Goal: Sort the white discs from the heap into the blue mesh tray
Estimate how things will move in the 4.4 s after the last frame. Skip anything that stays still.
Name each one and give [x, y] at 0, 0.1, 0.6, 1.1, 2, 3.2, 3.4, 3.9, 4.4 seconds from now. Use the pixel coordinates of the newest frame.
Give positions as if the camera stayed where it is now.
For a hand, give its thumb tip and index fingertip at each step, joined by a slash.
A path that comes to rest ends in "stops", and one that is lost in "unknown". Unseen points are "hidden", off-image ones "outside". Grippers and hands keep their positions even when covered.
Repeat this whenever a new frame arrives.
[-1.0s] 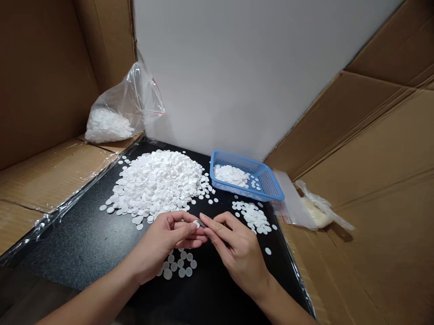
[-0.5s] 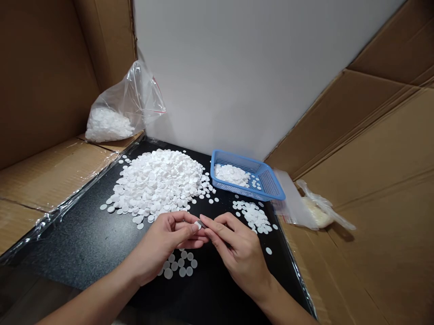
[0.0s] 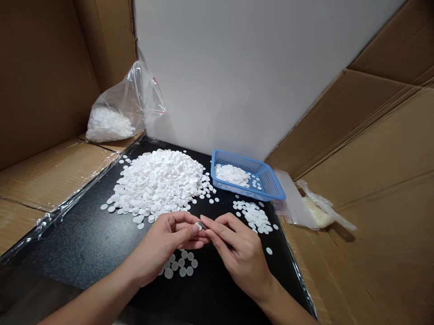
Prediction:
metal thread snips: [203, 227] [203, 227] [213, 212] hidden hidden hidden hidden [220, 220] [220, 220]
white disc: [198, 226] [198, 226] [197, 235] hidden hidden hidden hidden hidden hidden
left hand: [208, 223]/[204, 228] [208, 224]/[204, 228] [205, 233]/[202, 237] [165, 242]/[170, 250] [169, 224]/[170, 233] [157, 234]/[168, 235] [162, 232]/[169, 235] [162, 223]/[171, 224] [166, 227]/[176, 230]
right hand: [212, 229]/[199, 214] [212, 229]/[199, 214] [219, 216]/[211, 208] [212, 212]/[210, 214] [197, 224]/[195, 226] [200, 223]/[196, 225] [199, 227]/[199, 228] [186, 230]/[184, 231] [194, 242]/[193, 243]

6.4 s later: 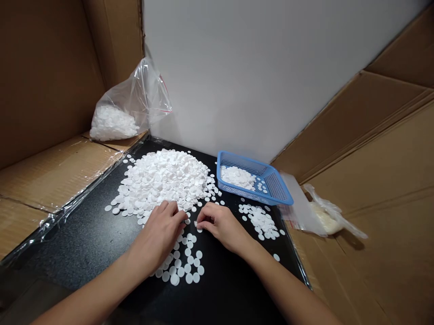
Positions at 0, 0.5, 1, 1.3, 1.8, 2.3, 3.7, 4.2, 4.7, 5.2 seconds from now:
handful of white discs: [181, 263] [181, 263] [181, 263] [181, 263] [181, 263] [187, 253] [162, 257] [164, 257] [180, 260] [190, 251]
left hand: [179, 221]/[185, 225] [176, 228]/[182, 234] [181, 281]/[187, 238] [196, 269]/[197, 233] [196, 264]/[195, 239] [173, 248]/[180, 235] [151, 246]/[162, 236] [152, 242]/[161, 236] [148, 255]/[161, 245] [161, 266]/[174, 251]
right hand: [198, 224]/[198, 227] [207, 220]/[203, 223] [200, 227]/[191, 224] [195, 213]/[193, 212] [202, 217]/[199, 220] [196, 218]/[188, 222] [159, 242]/[163, 232] [168, 235]/[167, 235] [167, 250]/[176, 239] [179, 243]/[186, 234]

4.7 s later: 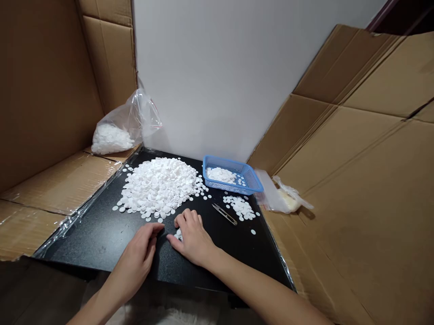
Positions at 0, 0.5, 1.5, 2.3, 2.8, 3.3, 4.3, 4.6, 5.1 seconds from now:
handful of white discs: [179, 235] [186, 229] [220, 171] hidden hidden hidden hidden hidden hidden
left hand: [155, 238]/[164, 230] [165, 245]/[174, 234] [182, 248]/[186, 224] [184, 308]/[202, 258] [171, 222]/[169, 196] [167, 252]/[178, 224] [170, 249]/[173, 219] [168, 245]/[175, 221] [166, 231]/[169, 229]
right hand: [168, 237]/[175, 228] [178, 230]/[183, 224] [216, 165]/[216, 171] [192, 214]/[190, 216] [186, 188]/[183, 185] [180, 228]/[171, 224] [194, 223]/[188, 222] [191, 224]/[181, 220] [180, 228]/[180, 228]

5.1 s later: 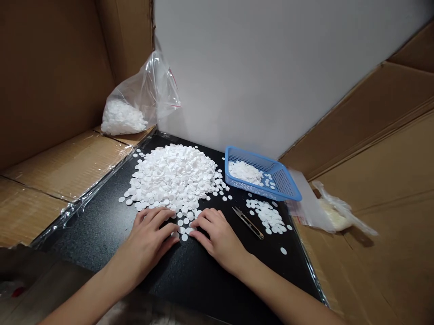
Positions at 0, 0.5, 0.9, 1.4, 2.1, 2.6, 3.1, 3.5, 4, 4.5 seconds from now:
metal thread snips: [248, 223] [248, 223] [248, 223] [248, 223] [248, 223] [248, 223] [248, 223] [248, 223] [246, 224] [245, 214]
left hand: [176, 233]/[179, 231] [171, 221]/[172, 229] [175, 230]/[178, 235] [176, 225]/[175, 232] [168, 247]/[167, 260] [168, 235]/[166, 244] [157, 237]/[164, 242] [166, 239]/[166, 248] [176, 233]/[172, 243] [177, 233]/[175, 239]
right hand: [192, 231]/[192, 231] [194, 231]/[193, 236] [200, 242]/[203, 248] [204, 235]/[202, 242] [181, 238]/[179, 240] [183, 250]/[181, 253] [180, 238]/[173, 236] [191, 227]/[182, 231] [242, 210]/[240, 211] [245, 219]/[243, 215]

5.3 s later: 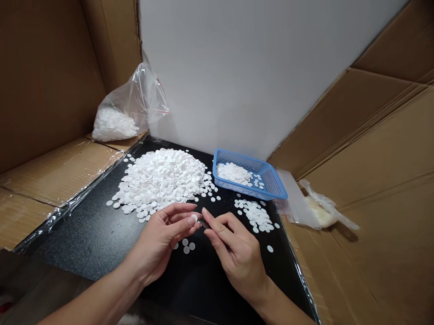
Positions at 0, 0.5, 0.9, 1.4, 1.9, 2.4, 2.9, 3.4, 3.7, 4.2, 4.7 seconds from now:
metal thread snips: [205, 224] [204, 226] [204, 226] [204, 228] [206, 223] [201, 225] [201, 226] [200, 226] [201, 227] [197, 232] [194, 233]
white disc: [194, 218] [198, 222] [199, 224] [198, 226] [197, 225] [195, 222] [198, 223] [198, 224] [198, 224] [197, 228] [195, 234]
left hand: [200, 218]/[194, 207] [204, 221]/[199, 206] [204, 223]/[200, 208] [205, 223]/[201, 207] [202, 221]/[197, 217] [202, 219]/[197, 210] [206, 221]/[202, 213] [207, 223]/[202, 215] [205, 222]/[203, 215] [204, 227]/[203, 216] [201, 230]/[203, 217]
right hand: [210, 229]/[201, 207] [211, 230]/[199, 209] [211, 230]/[199, 211] [213, 229]/[200, 212] [215, 228]/[204, 209] [211, 231]/[201, 211] [211, 231]/[200, 211] [211, 232]/[200, 211] [213, 230]/[201, 212] [209, 234]/[196, 215] [208, 236]/[193, 218]

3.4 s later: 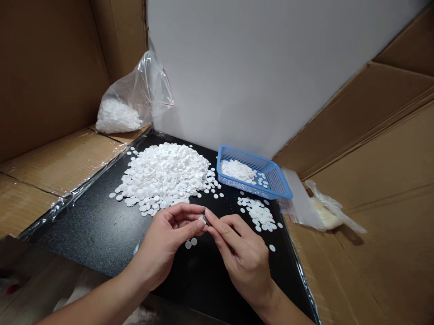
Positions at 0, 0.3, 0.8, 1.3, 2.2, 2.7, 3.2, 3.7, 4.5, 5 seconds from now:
metal thread snips: [207, 222] [208, 222] [203, 228] [200, 229] [228, 200] [229, 209] [233, 215] stops
white disc: [202, 219] [202, 220] [200, 223] [199, 229] [190, 237] hidden hidden hidden hidden hidden
left hand: [212, 219]/[206, 211] [210, 217]/[207, 211] [208, 222]/[207, 211] [205, 226]/[207, 213] [193, 235]/[197, 220] [159, 235]/[160, 242] [155, 232]/[163, 232] [173, 226]/[179, 231] [171, 230]/[168, 241] [166, 231]/[163, 241]
right hand: [215, 228]/[205, 207] [216, 226]/[205, 208] [213, 230]/[200, 210] [211, 232]/[197, 213] [229, 200]/[225, 195] [230, 210]/[232, 211] [202, 220]/[197, 223] [193, 228]/[190, 233] [213, 227]/[209, 230] [207, 224]/[201, 230]

